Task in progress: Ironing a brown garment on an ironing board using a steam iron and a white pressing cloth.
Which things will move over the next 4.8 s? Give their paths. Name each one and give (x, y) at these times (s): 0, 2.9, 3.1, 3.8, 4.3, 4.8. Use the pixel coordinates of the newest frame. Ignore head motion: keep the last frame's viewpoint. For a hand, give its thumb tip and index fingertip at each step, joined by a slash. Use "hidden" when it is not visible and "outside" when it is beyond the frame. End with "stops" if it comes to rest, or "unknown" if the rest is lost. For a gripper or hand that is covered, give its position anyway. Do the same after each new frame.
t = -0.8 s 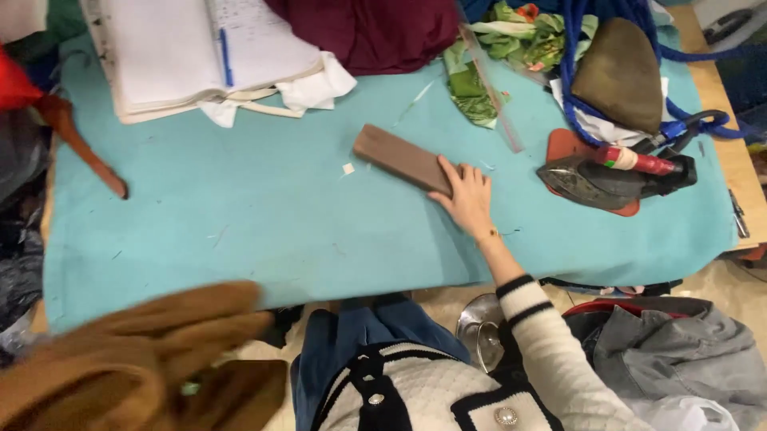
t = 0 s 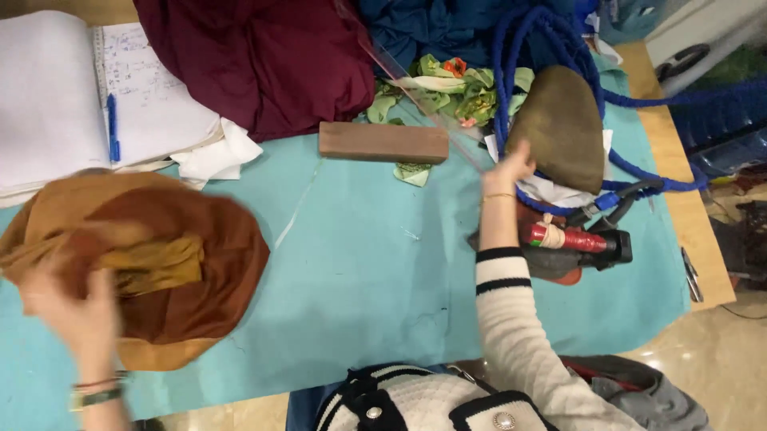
brown pleated skirt: (150, 263) (144, 263) (144, 263) (135, 272) (155, 266) (164, 307)
olive-brown pressing pad: (558, 129) hidden (528, 131) (387, 269) (351, 287) (376, 275)
left hand: (124, 275)/(94, 258) (214, 311)/(196, 304) (219, 311)/(201, 303) (127, 337)/(110, 326) (108, 284)/(106, 294) (306, 374)/(303, 373)

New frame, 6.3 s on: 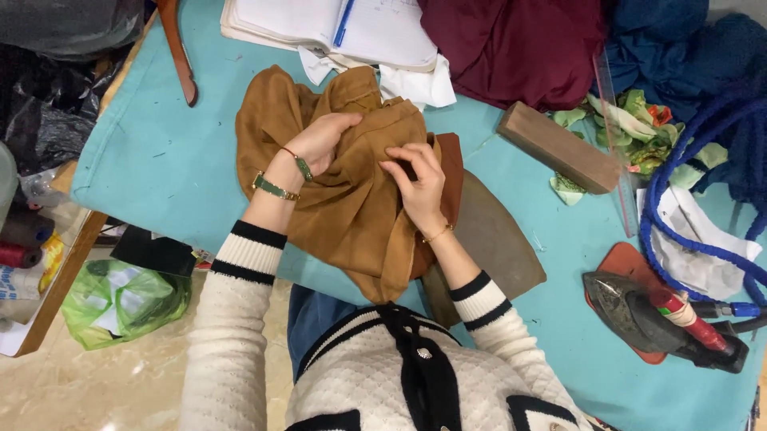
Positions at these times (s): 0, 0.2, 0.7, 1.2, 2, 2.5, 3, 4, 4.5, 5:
brown pleated skirt: (348, 186) (348, 186) (350, 177) (352, 177) (334, 172) (334, 172) (334, 172) (344, 163) stops
left hand: (365, 114)/(367, 116) (368, 100)/(370, 104) (364, 79)/(349, 94) (347, 83)/(328, 100) (238, 279)/(233, 278) (229, 267)/(213, 257) (243, 258)/(234, 254) (393, 260)/(380, 236) (419, 188)/(412, 183) (416, 192)/(404, 175)
right hand: (385, 158)/(390, 152) (401, 151)/(402, 154) (389, 183)/(393, 182) (418, 189)/(418, 198) (295, 267)/(298, 262) (188, 238)/(198, 241) (205, 203)/(216, 202) (448, 213)/(456, 187) (475, 191)/(475, 192) (456, 195)/(459, 192)

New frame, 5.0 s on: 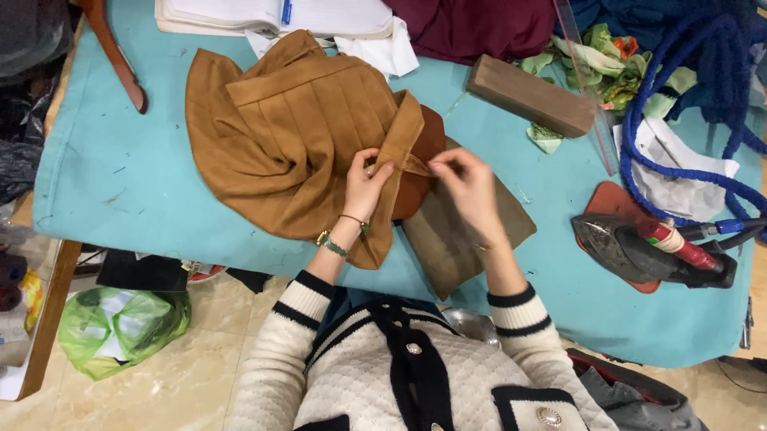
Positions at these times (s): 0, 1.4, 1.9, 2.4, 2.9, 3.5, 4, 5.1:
brown pleated skirt: (312, 146) (313, 147) (313, 147) (313, 147) (313, 147) (313, 147) (310, 144) (370, 160)
left hand: (395, 166)/(380, 151) (395, 190)/(395, 178) (124, 194)/(90, 181) (290, 261)/(277, 253) (111, 235)/(115, 244) (274, 188)/(267, 196) (364, 201)/(362, 197) (420, 129)/(423, 122)
right hand: (435, 162)/(437, 159) (404, 178)/(387, 181) (356, 215)/(339, 207) (373, 212)/(361, 206) (368, 219)/(356, 211) (393, 240)/(402, 207) (402, 244)/(408, 218) (513, 182)/(488, 172)

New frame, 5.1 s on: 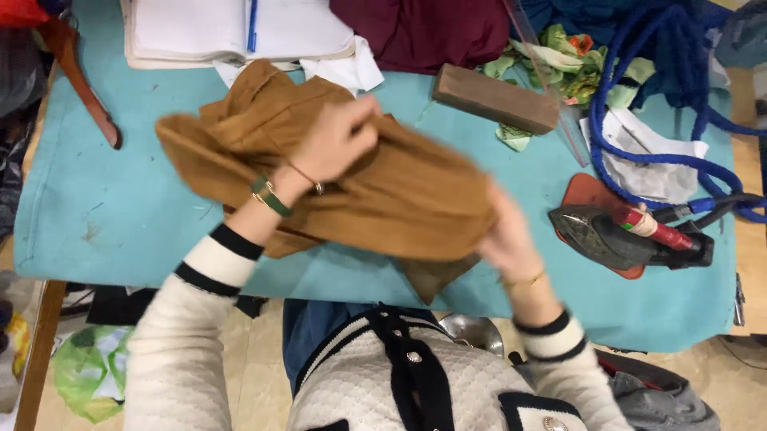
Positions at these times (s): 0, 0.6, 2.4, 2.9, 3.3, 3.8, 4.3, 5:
brown pleated skirt: (336, 174) (319, 176) (458, 34) (429, 115) (441, 86) (448, 90) (436, 114) (432, 118)
left hand: (378, 140)/(379, 133) outside/(335, 21) outside (454, 21)/(435, 33) (341, 82)/(314, 81) (338, 80)/(327, 83) (348, 184)/(347, 182) (354, 175)/(357, 181)
right hand: (475, 182)/(452, 175) (469, 148)/(458, 138) outside (447, 32)/(440, 2) outside/(608, 5) (635, 18)/(639, 19) (514, 161)/(515, 151) (435, 168)/(440, 167)

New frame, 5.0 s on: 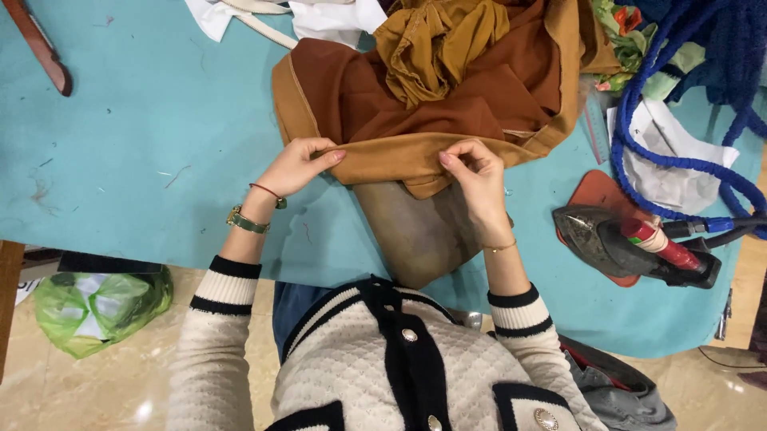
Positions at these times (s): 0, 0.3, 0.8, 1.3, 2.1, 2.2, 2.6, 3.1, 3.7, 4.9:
left hand: (341, 155)/(345, 161) (338, 155)/(341, 162) (363, 159)/(363, 152) (398, 173)/(398, 176) (402, 170)/(401, 182) (400, 169)/(401, 181) (399, 166)/(402, 178) (431, 183)/(435, 148) (176, 167)/(181, 172) (227, 177)/(221, 174)
right hand: (433, 159)/(438, 159) (405, 154)/(408, 150) (432, 149)/(432, 154) (431, 171)/(433, 172) (430, 182)/(429, 179) (439, 179)/(438, 175) (420, 177)/(423, 172) (442, 171)/(438, 174) (364, 221)/(353, 190) (367, 201)/(355, 180)

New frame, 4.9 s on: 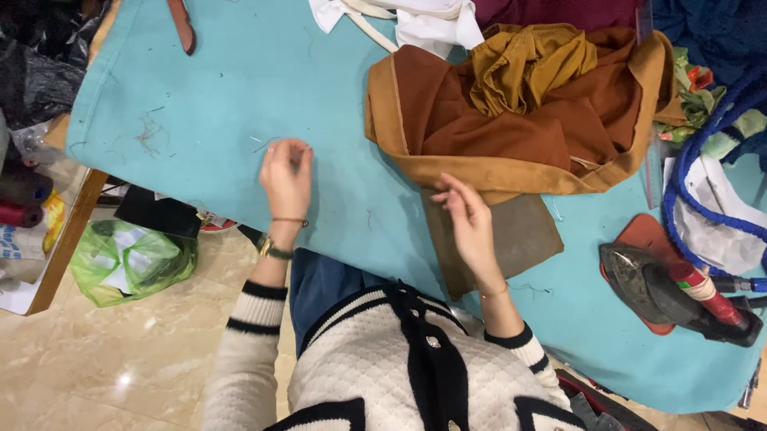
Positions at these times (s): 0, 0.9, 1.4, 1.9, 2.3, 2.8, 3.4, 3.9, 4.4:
brown pleated skirt: (521, 110) (539, 112) (534, 110) (534, 109) (544, 109) (546, 103) (594, 116) (597, 82) (601, 42)
olive-brown pressing pad: (503, 235) (503, 235) (503, 235) (503, 235) (497, 217) (515, 216) (521, 222) stops
left hand: (314, 150)/(311, 147) (358, 116)/(349, 104) (252, 119)/(229, 89) (352, 205)/(349, 207) (331, 155)/(315, 119) (404, 142)/(401, 111) (371, 109)/(364, 102) unknown
right hand: (450, 192)/(440, 172) (555, 177)/(591, 165) (555, 183)/(586, 170) (549, 181)/(577, 168) (438, 230)/(463, 197) (509, 281)/(523, 238) (594, 143)/(597, 116) unknown

